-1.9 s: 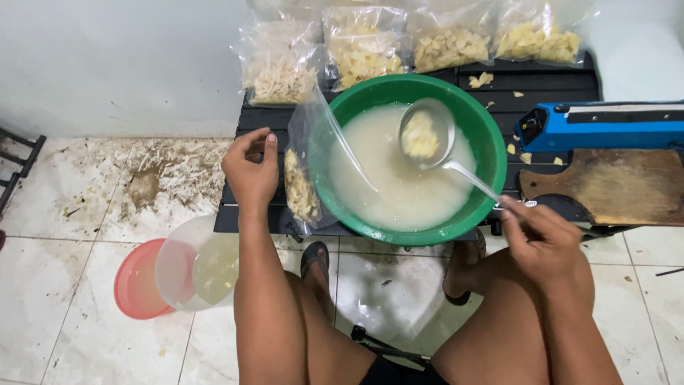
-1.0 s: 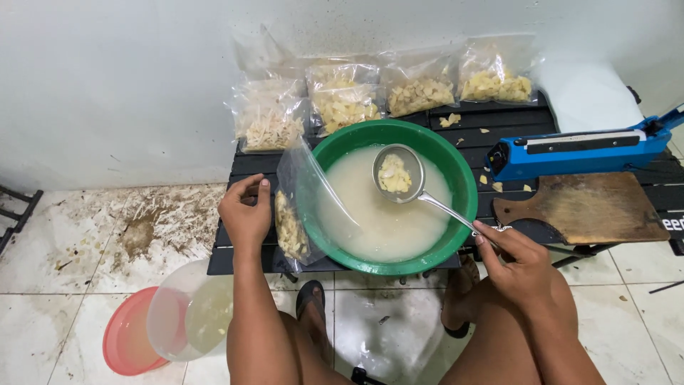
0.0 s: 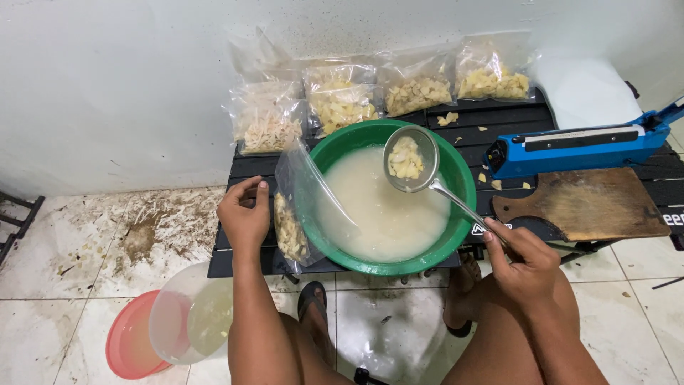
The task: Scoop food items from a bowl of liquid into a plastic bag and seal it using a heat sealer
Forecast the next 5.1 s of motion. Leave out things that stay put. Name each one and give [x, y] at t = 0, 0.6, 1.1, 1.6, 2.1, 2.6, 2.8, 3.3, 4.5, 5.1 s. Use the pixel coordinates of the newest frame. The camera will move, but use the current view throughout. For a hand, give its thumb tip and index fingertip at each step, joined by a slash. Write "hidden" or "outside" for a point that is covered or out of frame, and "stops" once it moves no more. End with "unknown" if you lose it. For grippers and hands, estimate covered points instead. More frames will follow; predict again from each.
metal mesh strainer ladle: [432, 183] [434, 179] [423, 189] [423, 189] [436, 180] [425, 188] [435, 180] [425, 187] stops
scoop of pale yellow food slices: [405, 158] [406, 155] [397, 168] [397, 168] [408, 156] [399, 167] [406, 156] [399, 166] stops

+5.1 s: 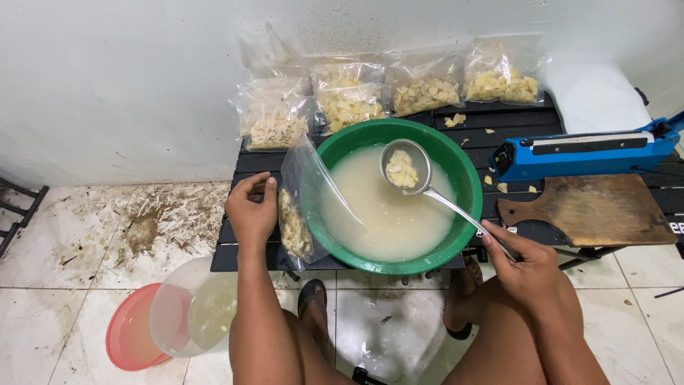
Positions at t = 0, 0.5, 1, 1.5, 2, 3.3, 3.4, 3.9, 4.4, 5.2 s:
metal mesh strainer ladle: [426, 190] [448, 176] [427, 189] [428, 188] [430, 186] [331, 183] [332, 183] [325, 193] [335, 204] [380, 175]
clear plastic bag of yellow slices: [305, 204] [305, 204] [305, 204] [326, 206] [306, 208] [288, 215] [286, 217] [292, 221] stops
scoop of pale yellow food slices: [401, 170] [421, 148] [402, 168] [403, 167] [405, 165] hidden hidden hidden hidden hidden
left hand: [271, 181]/[270, 176] [271, 181]/[271, 176] [289, 184]/[287, 177] [329, 205]/[329, 197] [287, 195]/[287, 192] [267, 192]/[267, 181] [266, 192]/[270, 180] [282, 197]/[287, 187] [286, 197]/[291, 189] [279, 192]/[283, 182]
right hand: [485, 240]/[487, 223] [503, 236]/[509, 221] [487, 239]/[488, 223] [486, 237]/[489, 220] [490, 239]/[485, 230] [411, 206]/[399, 190] [412, 201]/[399, 191] [414, 185]/[390, 182] [416, 203]/[391, 201] [463, 207]/[446, 197]

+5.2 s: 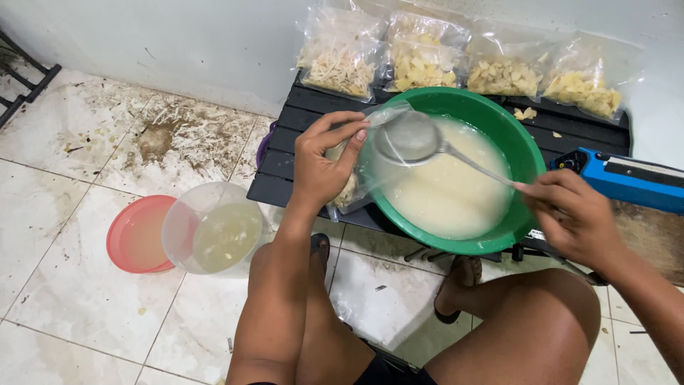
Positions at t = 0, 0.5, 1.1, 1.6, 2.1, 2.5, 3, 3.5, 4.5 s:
metal mesh strainer ladle: [444, 147] [507, 175] [490, 183] [506, 191] stops
clear plastic bag of yellow slices: [360, 166] [378, 162] [371, 142] [343, 149] [407, 183] [449, 167] [461, 162] [454, 168] [569, 152]
left hand: [364, 132]/[369, 123] [372, 134]/[376, 126] [386, 177]/[383, 178] [297, 139]/[299, 140] [343, 141]/[346, 140] [411, 257]/[391, 214] [436, 270]/[415, 225] [441, 270]/[423, 236] [527, 185]/[524, 171]
right hand: [530, 201]/[518, 186] [581, 239]/[567, 220] [554, 235]/[561, 216] [493, 245]/[499, 232] [393, 258]/[395, 225] [435, 249]/[446, 212] [469, 249]/[475, 224] [508, 240]/[499, 219] [661, 137]/[674, 132]

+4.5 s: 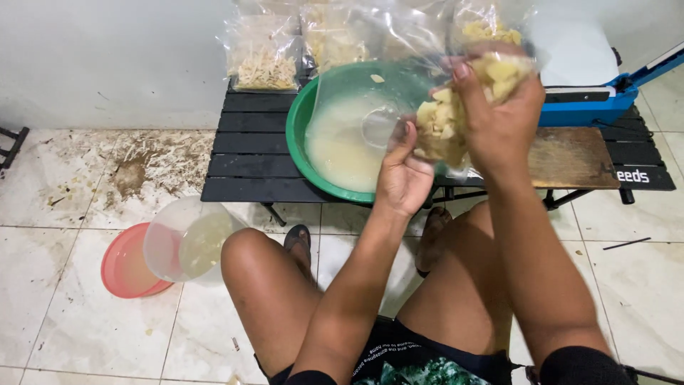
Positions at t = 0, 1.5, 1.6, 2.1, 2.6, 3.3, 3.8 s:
clear plastic bag of yellow slices: [422, 91] [420, 67] [417, 67] [411, 67] [408, 68] stops
left hand: [412, 128]/[409, 118] [430, 92]/[445, 74] [430, 93]/[442, 74] [426, 89]/[438, 72] [402, 94]/[430, 81] [418, 93]/[432, 77] [418, 92]/[433, 72]
right hand: [461, 61]/[469, 54] [424, 23]/[433, 10] [421, 24]/[426, 11] [412, 25]/[415, 12] [410, 29]/[411, 15] [414, 29]/[416, 18] [407, 27]/[413, 10]

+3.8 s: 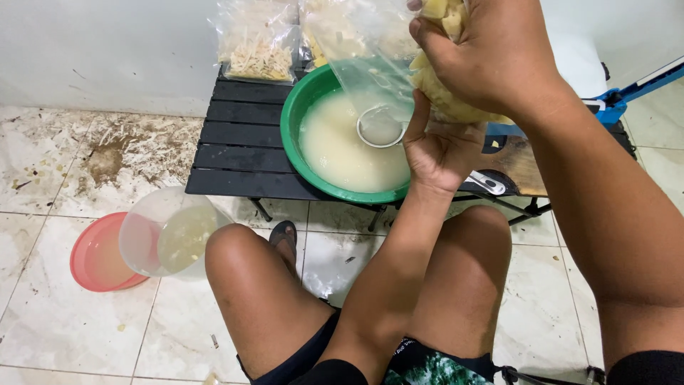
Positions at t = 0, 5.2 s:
left hand: [421, 91]/[438, 72] [387, 108]/[398, 103]

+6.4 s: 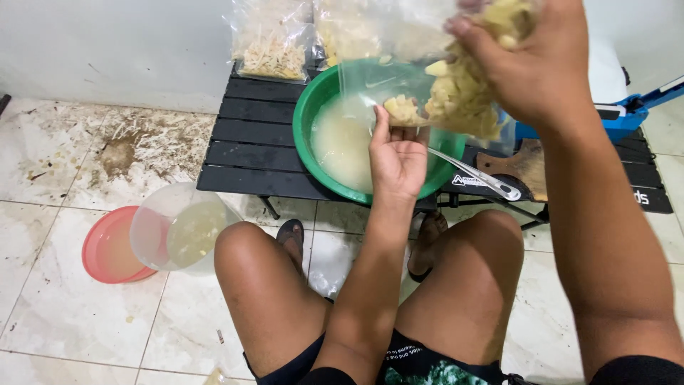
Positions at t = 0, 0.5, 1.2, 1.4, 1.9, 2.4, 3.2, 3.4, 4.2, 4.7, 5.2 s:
clear plastic bag of yellow slices: [433, 75] [445, 91] [432, 109] [428, 112] [444, 123] [652, 132] [572, 129] [567, 125] [557, 115] [543, 130] [541, 135]
blue heat sealer: [604, 118] [604, 118] [604, 118] [604, 118] [604, 118] [604, 118] [604, 118] [604, 118] [603, 96] [602, 90] [587, 98]
left hand: [378, 107]/[393, 99] [373, 73]/[395, 63] [389, 73]/[396, 69] [391, 81]/[395, 76] [418, 91]/[411, 85] [640, 67]/[630, 74] [547, 79]/[544, 91] [538, 73]/[536, 90] [516, 80]/[517, 90] [499, 83]/[495, 86] [541, 70]/[505, 83]
right hand: [449, 24]/[465, 19] [506, 91]/[508, 84] [458, 137]/[463, 112] [450, 133]/[455, 125] [475, 134]/[479, 124] outside [628, 122]/[634, 118] [631, 118]/[632, 116] unknown

